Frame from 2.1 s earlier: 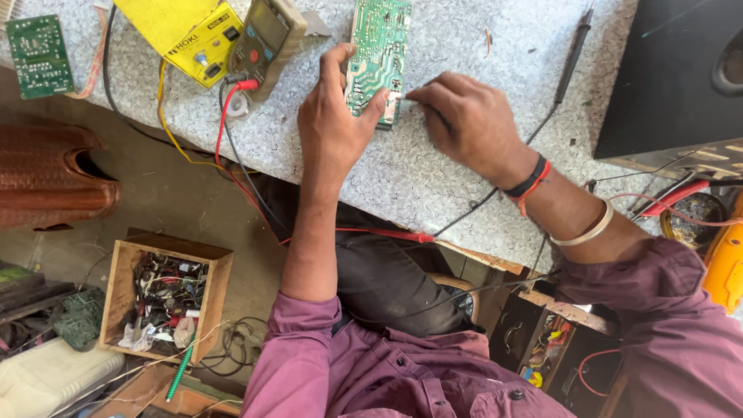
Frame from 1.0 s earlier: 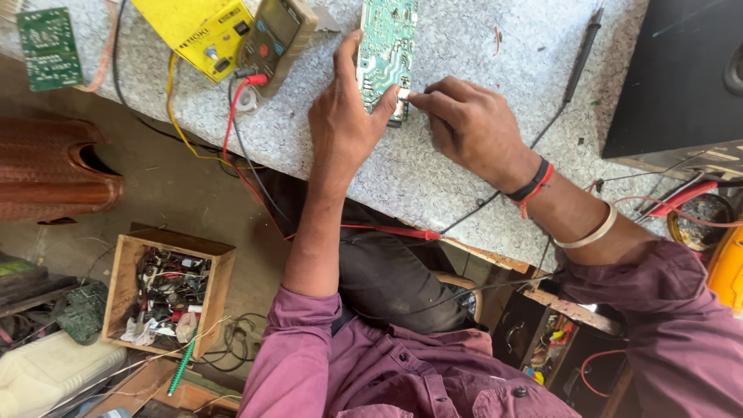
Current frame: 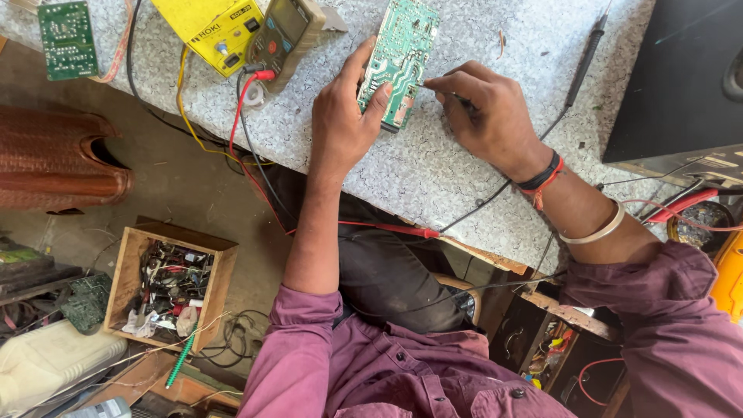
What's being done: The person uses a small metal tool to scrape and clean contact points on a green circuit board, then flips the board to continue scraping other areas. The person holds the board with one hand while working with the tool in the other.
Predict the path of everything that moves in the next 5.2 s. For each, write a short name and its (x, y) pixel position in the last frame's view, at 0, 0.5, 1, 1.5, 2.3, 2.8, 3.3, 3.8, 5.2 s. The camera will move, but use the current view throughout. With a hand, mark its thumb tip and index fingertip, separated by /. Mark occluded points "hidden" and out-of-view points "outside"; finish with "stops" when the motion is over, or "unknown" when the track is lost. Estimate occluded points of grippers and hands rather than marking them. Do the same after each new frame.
long green circuit board: (398, 60) (398, 59) (402, 57) (407, 57) (405, 59) (404, 57) (404, 56) (406, 55) (385, 75)
small metal scraping tool: (441, 89) (440, 80) (434, 89) (438, 93) (438, 94) (435, 94) (434, 94) (433, 94) (400, 102)
left hand: (390, 85)/(372, 40) (389, 81)/(364, 39) (416, 113)/(368, 37) (417, 112)/(370, 37) (417, 113)/(371, 36) (417, 113)/(371, 36) (417, 112)/(371, 37) (411, 112)/(371, 38) (387, 124)/(370, 57)
right hand: (450, 96)/(431, 85) (454, 86)/(431, 73) (445, 93)/(424, 80) (443, 97)/(432, 88) (442, 98)/(432, 88) (439, 100)/(430, 90) (438, 100)/(428, 90) (439, 102)/(427, 90) (399, 121)/(382, 109)

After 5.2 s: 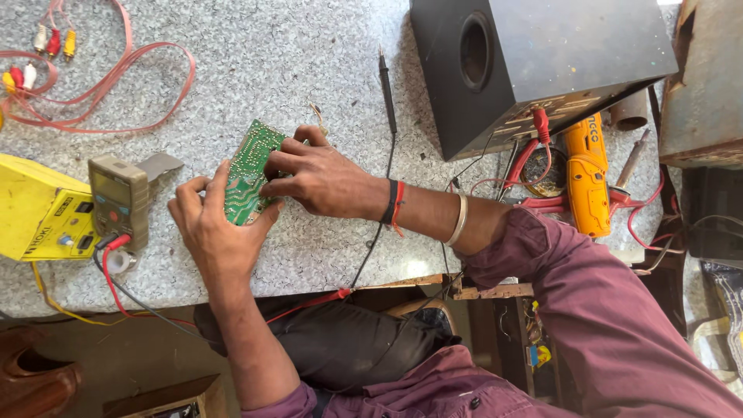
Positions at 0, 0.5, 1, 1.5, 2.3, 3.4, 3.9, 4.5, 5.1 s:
long green circuit board: (251, 172) (259, 168) (275, 160) (278, 155) (284, 154) (274, 151) stops
small metal scraping tool: (276, 186) (279, 183) (295, 172) (294, 178) (296, 181) (295, 169) stops
left hand: (277, 208)/(228, 166) (279, 199)/(224, 158) (295, 191)/(239, 150) (295, 191)/(242, 149) (299, 190)/(247, 149) (296, 177)/(230, 148) (298, 174)/(235, 155) stops
right hand: (286, 200)/(263, 200) (281, 191)/(271, 188) (306, 171)/(291, 175) (309, 176)/(291, 181) (316, 178)/(296, 187) (315, 167)/(292, 173) stops

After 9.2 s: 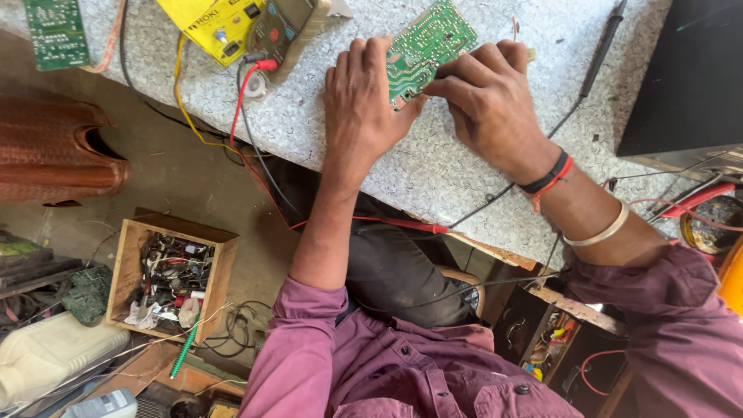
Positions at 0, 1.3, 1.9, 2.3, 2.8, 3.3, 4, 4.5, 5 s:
long green circuit board: (426, 50) (410, 43) stops
left hand: (424, 98)/(389, 41) (412, 90)/(368, 19) stops
right hand: (449, 99)/(433, 96) (441, 92)/(426, 81) (446, 97)/(433, 85) (448, 101)/(433, 91) (455, 94)/(439, 87) (455, 97)/(436, 85) stops

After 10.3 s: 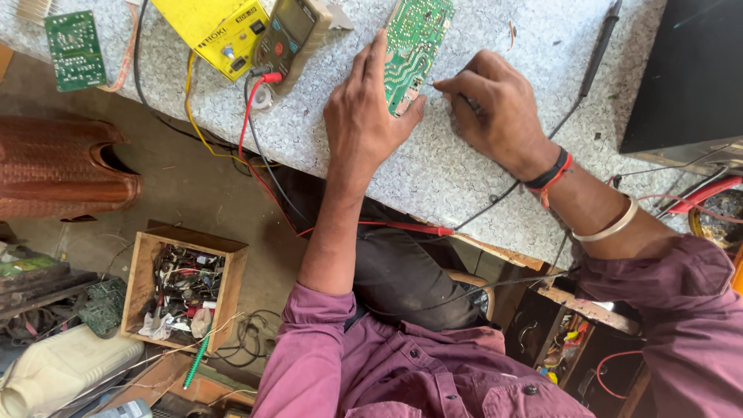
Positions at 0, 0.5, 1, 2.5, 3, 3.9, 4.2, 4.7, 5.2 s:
small metal scraping tool: (453, 93) (447, 96) (444, 101) stops
right hand: (454, 98)/(440, 91) (451, 99)/(435, 97) (453, 102)/(437, 95) (447, 102)/(431, 92) (446, 100)/(430, 92) (448, 103)/(437, 94) (445, 101)/(437, 89) (443, 102)/(434, 93) (440, 104)/(433, 95)

